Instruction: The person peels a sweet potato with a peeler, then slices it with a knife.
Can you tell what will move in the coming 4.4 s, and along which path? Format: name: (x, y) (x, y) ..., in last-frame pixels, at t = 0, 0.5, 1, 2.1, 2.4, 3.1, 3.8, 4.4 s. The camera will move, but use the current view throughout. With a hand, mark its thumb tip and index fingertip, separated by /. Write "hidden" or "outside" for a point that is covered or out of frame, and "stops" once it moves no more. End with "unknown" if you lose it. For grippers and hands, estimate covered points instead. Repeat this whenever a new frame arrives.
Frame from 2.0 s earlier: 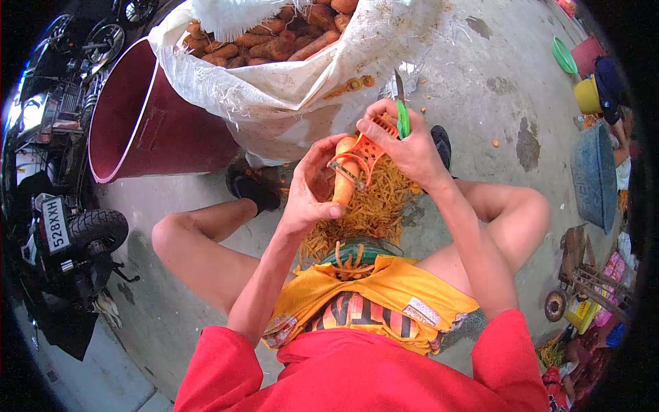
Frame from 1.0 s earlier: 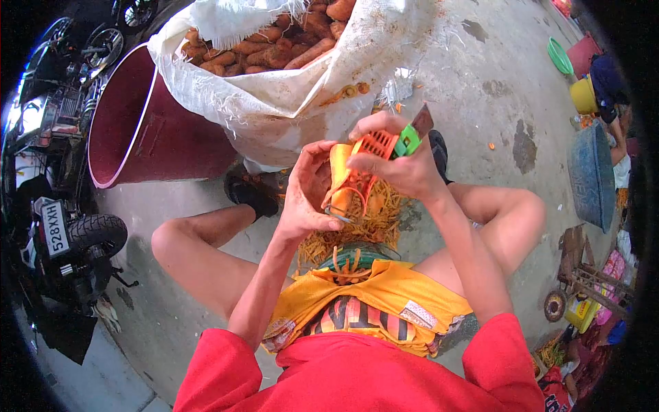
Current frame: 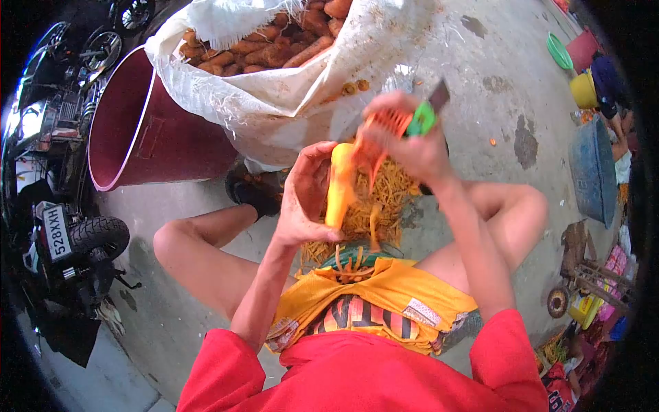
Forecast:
long orange root vegetable: (340, 185) (344, 182) (338, 185) (340, 196) (342, 198) (340, 191) (333, 190) (325, 171)
orange plastic peeler: (378, 136) (390, 118) (371, 153) (389, 113) (384, 116) (393, 109) (396, 108) (377, 155)
green-handled knife: (426, 113) (445, 97) (424, 136) (438, 103) (436, 103) (444, 98) (450, 94) (380, 134)
left hand: (342, 238)/(333, 141) (345, 239)/(335, 136) (348, 239)/(337, 140) (347, 250)/(334, 149) (345, 251)/(334, 154) (341, 250)/(333, 149) (330, 250)/(321, 153) (315, 155)/(340, 165)
right hand: (364, 129)/(372, 118) (378, 111)/(388, 99) (355, 148)/(363, 131) (375, 109)/(390, 92) (373, 108)/(384, 94) (382, 101)/(393, 89) (385, 102)/(396, 86) (364, 145)/(372, 132)

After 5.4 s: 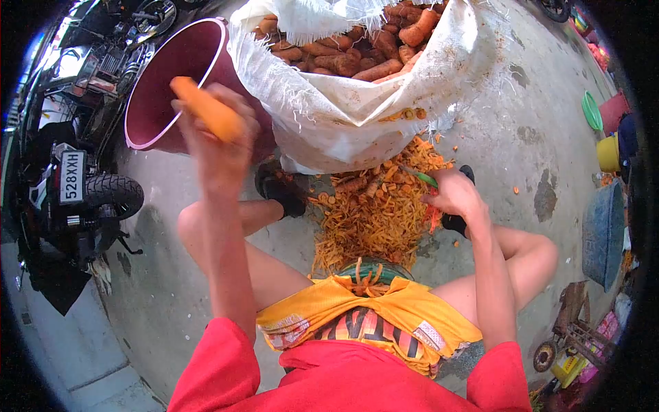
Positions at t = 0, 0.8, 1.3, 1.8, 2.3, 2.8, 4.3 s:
short orange root vegetable: (338, 64) (338, 62) (334, 60) (389, 145) (378, 175) (369, 163) (364, 176)
orange plastic peeler: (433, 209) (450, 201) (453, 203) (435, 184) (418, 212) (430, 200) (438, 193)
green-handled knife: (423, 177) (441, 173) (442, 170) (442, 161) (403, 175) (429, 162) (438, 155)
left hand: (182, 104)/(219, 88) (334, 71)/(331, 52) (335, 70)/(327, 54) (399, 161)/(391, 156) (387, 186)/(375, 176) (375, 177)/(377, 177) (368, 184)/(369, 192)
right hand: (428, 198)/(436, 184) (444, 192)/(454, 181) (447, 191)/(455, 178) (434, 171)/(442, 162) (418, 188)/(421, 181) (427, 182)/(434, 178) (435, 171)/(444, 166)

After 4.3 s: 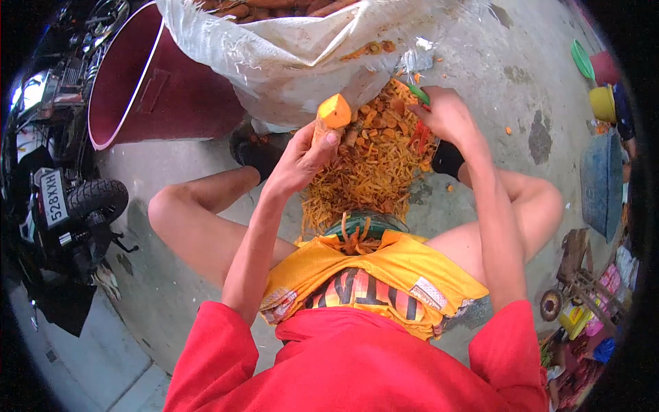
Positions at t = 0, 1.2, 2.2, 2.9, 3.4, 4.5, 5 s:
short orange root vegetable: (329, 123) (348, 143) (360, 133) (357, 140) (357, 144) stops
orange plastic peeler: (421, 133) (410, 144) (395, 95) (383, 117) (408, 92) (422, 75) (416, 74)
green-handled knife: (416, 91) (403, 107) (437, 71) (434, 99) (466, 82) (480, 65) (471, 62)
left hand: (334, 130)/(338, 139) (359, 174)/(360, 144) (365, 176)/(363, 106) (365, 185)/(354, 109) (363, 193)/(352, 113) (358, 203)/(355, 112) (358, 204)/(360, 108)
right hand: (415, 108)/(425, 103) (404, 129)/(413, 123) (386, 85)/(400, 73) (370, 105)/(383, 92) (393, 82)/(403, 72) (410, 62)/(422, 51) (400, 67)/(412, 51)

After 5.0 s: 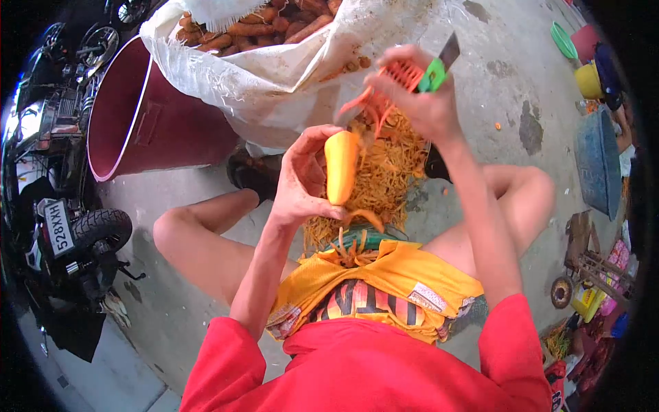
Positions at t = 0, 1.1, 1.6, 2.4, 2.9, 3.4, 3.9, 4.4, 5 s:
short orange root vegetable: (341, 166) (337, 171) (338, 155) (340, 155) (342, 153) (337, 149) (321, 149) (304, 146) hidden
orange plastic peeler: (385, 91) (373, 109) (374, 121) (391, 82) (374, 120) (390, 100) (373, 158) (392, 153) (396, 149)
green-handled knife: (437, 70) (431, 89) (435, 95) (444, 69) (437, 103) (453, 82) (367, 135) (371, 119) (381, 115)
left hand: (343, 220)/(338, 129) (341, 224)/(324, 132) (346, 209)/(328, 118) (342, 199)/(335, 121) (346, 198)/(333, 121) (344, 194)/(326, 120) (334, 144)/(331, 149) (320, 151)/(308, 155) (190, 35)/(204, 25)
right hand: (368, 86)/(379, 69) (357, 101)/(368, 87) (363, 96)/(373, 81) (376, 79)/(389, 66) (357, 113)/(369, 90) (374, 90)/(384, 72) (361, 151)/(363, 134) (386, 135)/(386, 122) (386, 138)/(398, 125)

